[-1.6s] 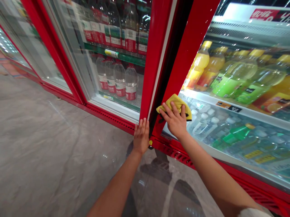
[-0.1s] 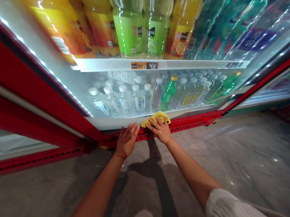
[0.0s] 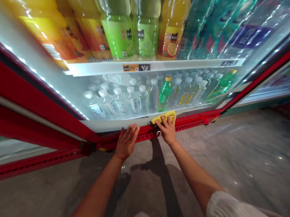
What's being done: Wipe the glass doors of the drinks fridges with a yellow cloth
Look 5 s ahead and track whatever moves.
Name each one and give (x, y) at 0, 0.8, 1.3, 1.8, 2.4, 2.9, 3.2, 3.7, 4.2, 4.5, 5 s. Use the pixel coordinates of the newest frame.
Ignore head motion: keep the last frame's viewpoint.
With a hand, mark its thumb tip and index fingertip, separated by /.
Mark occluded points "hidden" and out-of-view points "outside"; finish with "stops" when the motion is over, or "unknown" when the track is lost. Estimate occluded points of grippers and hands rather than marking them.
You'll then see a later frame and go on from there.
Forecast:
yellow cloth with black trim: (164, 118) (189, 111) (211, 103) (218, 103) (220, 104) (209, 101) (194, 104) (161, 113) (131, 121) (106, 123) (101, 134)
left hand: (133, 138)/(139, 127) (162, 123)/(171, 117) (176, 120)/(183, 116) (180, 118)/(187, 113) (178, 117)/(185, 113) (169, 118)/(178, 113) (152, 122)/(162, 115) (115, 135)/(127, 125) (84, 151)/(92, 132) (68, 157)/(68, 136) (64, 158)/(62, 138)
right hand: (160, 127)/(153, 122) (179, 118)/(191, 108) (202, 107)/(217, 101) (215, 106)/(227, 100) (219, 105)/(234, 100) (202, 104)/(213, 99) (184, 107)/(197, 100) (148, 122)/(154, 110) (126, 131)/(115, 122) (103, 134)/(86, 133) (98, 148)/(87, 151)

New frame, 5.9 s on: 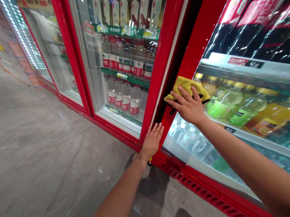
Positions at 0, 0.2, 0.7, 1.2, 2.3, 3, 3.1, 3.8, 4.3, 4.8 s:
yellow cloth with black trim: (188, 90) (193, 83) (204, 51) (205, 38) outside outside outside hidden hidden hidden
left hand: (156, 138)/(164, 127) (165, 133)/(170, 121) (170, 126)/(174, 113) (173, 116)/(177, 103) (197, 52)/(199, 30) outside outside unknown
right hand: (175, 105)/(167, 101) (177, 96)/(169, 92) (186, 71)/(176, 68) (184, 63)/(176, 55) outside outside outside unknown

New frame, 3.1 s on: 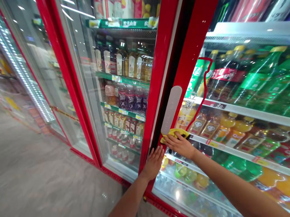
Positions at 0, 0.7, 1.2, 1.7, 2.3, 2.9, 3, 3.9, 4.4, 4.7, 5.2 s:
yellow cloth with black trim: (176, 135) (180, 123) (188, 83) (195, 66) outside outside outside (194, 99) (194, 105) (202, 113) (212, 128)
red-framed glass Coca-Cola fridge door: (240, 112) (240, 112) (240, 112) (240, 112) (240, 112) (240, 112) (240, 112) (240, 112) (240, 112) outside outside
left hand: (160, 161)/(164, 151) (157, 156)/(162, 143) (165, 135)/(172, 122) (167, 124)/(175, 109) (173, 102)/(180, 86) (172, 101)/(180, 87) (172, 103)/(179, 87) (156, 127)/(166, 115) (169, 115)/(167, 102) (176, 108)/(171, 108) (173, 101)/(172, 112)
right hand: (171, 145)/(164, 143) (171, 135)/(165, 131) (176, 92)/(169, 86) (186, 78)/(179, 74) (196, 4)/outside outside outside (187, 103)/(186, 92) (188, 107)/(189, 96) (198, 112)/(200, 101) (210, 126)/(212, 115)

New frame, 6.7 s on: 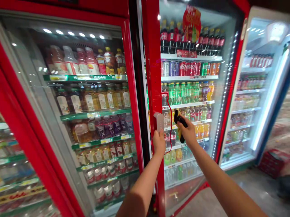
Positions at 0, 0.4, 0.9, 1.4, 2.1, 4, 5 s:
yellow cloth with black trim: (180, 124) (195, 132) (226, 129) (244, 116) (264, 93) hidden outside
red-framed glass Coca-Cola fridge door: (193, 107) (199, 107) (211, 107) (214, 102) (227, 122) (233, 106) (241, 121)
left hand: (161, 129)/(163, 134) (174, 142)/(177, 146) (188, 148)/(189, 131) (194, 146)/(195, 130) (219, 171)/(228, 156) (223, 164)/(220, 150) (226, 173)/(234, 159)
right hand: (178, 122)/(178, 115) (193, 129)/(194, 119) (224, 125)/(224, 113) (234, 127)/(232, 105) (241, 119)/(218, 103) outside (256, 145)/(241, 125)

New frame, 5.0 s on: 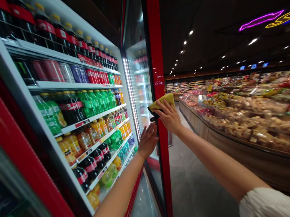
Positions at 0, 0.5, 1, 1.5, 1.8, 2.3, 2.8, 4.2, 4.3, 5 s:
yellow cloth with black trim: (162, 104) (167, 140) (167, 149) (174, 160) (181, 152) (185, 164) (182, 171) (189, 86) (188, 81) (194, 45)
red-framed glass Coca-Cola fridge door: (149, 112) (150, 109) (147, 99) (154, 97) (160, 97) (164, 100) (161, 106) (155, 100) (153, 98) (151, 90)
left hand: (157, 137)/(157, 126) (155, 138)/(164, 129) (155, 139)/(164, 132) (164, 133)/(173, 128) (174, 132)/(184, 127) (179, 154)/(189, 153) (174, 156)/(184, 162) (175, 104)/(178, 95) (175, 101)/(177, 92) (177, 82)/(178, 73)
right hand: (159, 116)/(153, 110) (165, 150)/(156, 146) (162, 158)/(157, 150) (169, 167)/(174, 154) (176, 157)/(181, 147) (181, 164)/(186, 155) (180, 173)/(185, 163) (187, 91)/(182, 83) (187, 86)/(182, 77) (191, 52)/(188, 43)

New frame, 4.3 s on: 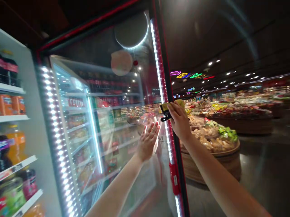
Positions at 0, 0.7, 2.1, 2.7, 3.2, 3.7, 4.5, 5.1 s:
yellow cloth with black trim: (172, 109) (167, 71) (147, 79) (147, 79) (147, 79) (140, 83) (136, 85) (122, 85)
red-framed glass Coca-Cola fridge door: (118, 142) (110, 126) (115, 114) (115, 113) (114, 116) (111, 118) (107, 122) (105, 123)
left hand: (156, 139)/(160, 126) (152, 111)/(152, 99) (139, 99)/(138, 91) (139, 100)/(138, 91) (134, 101)/(133, 93) (129, 103)/(127, 94) (120, 105)/(117, 97) (114, 105)/(112, 97)
right hand: (171, 115)/(165, 104) (165, 78)/(159, 68) (146, 82)/(142, 74) unknown

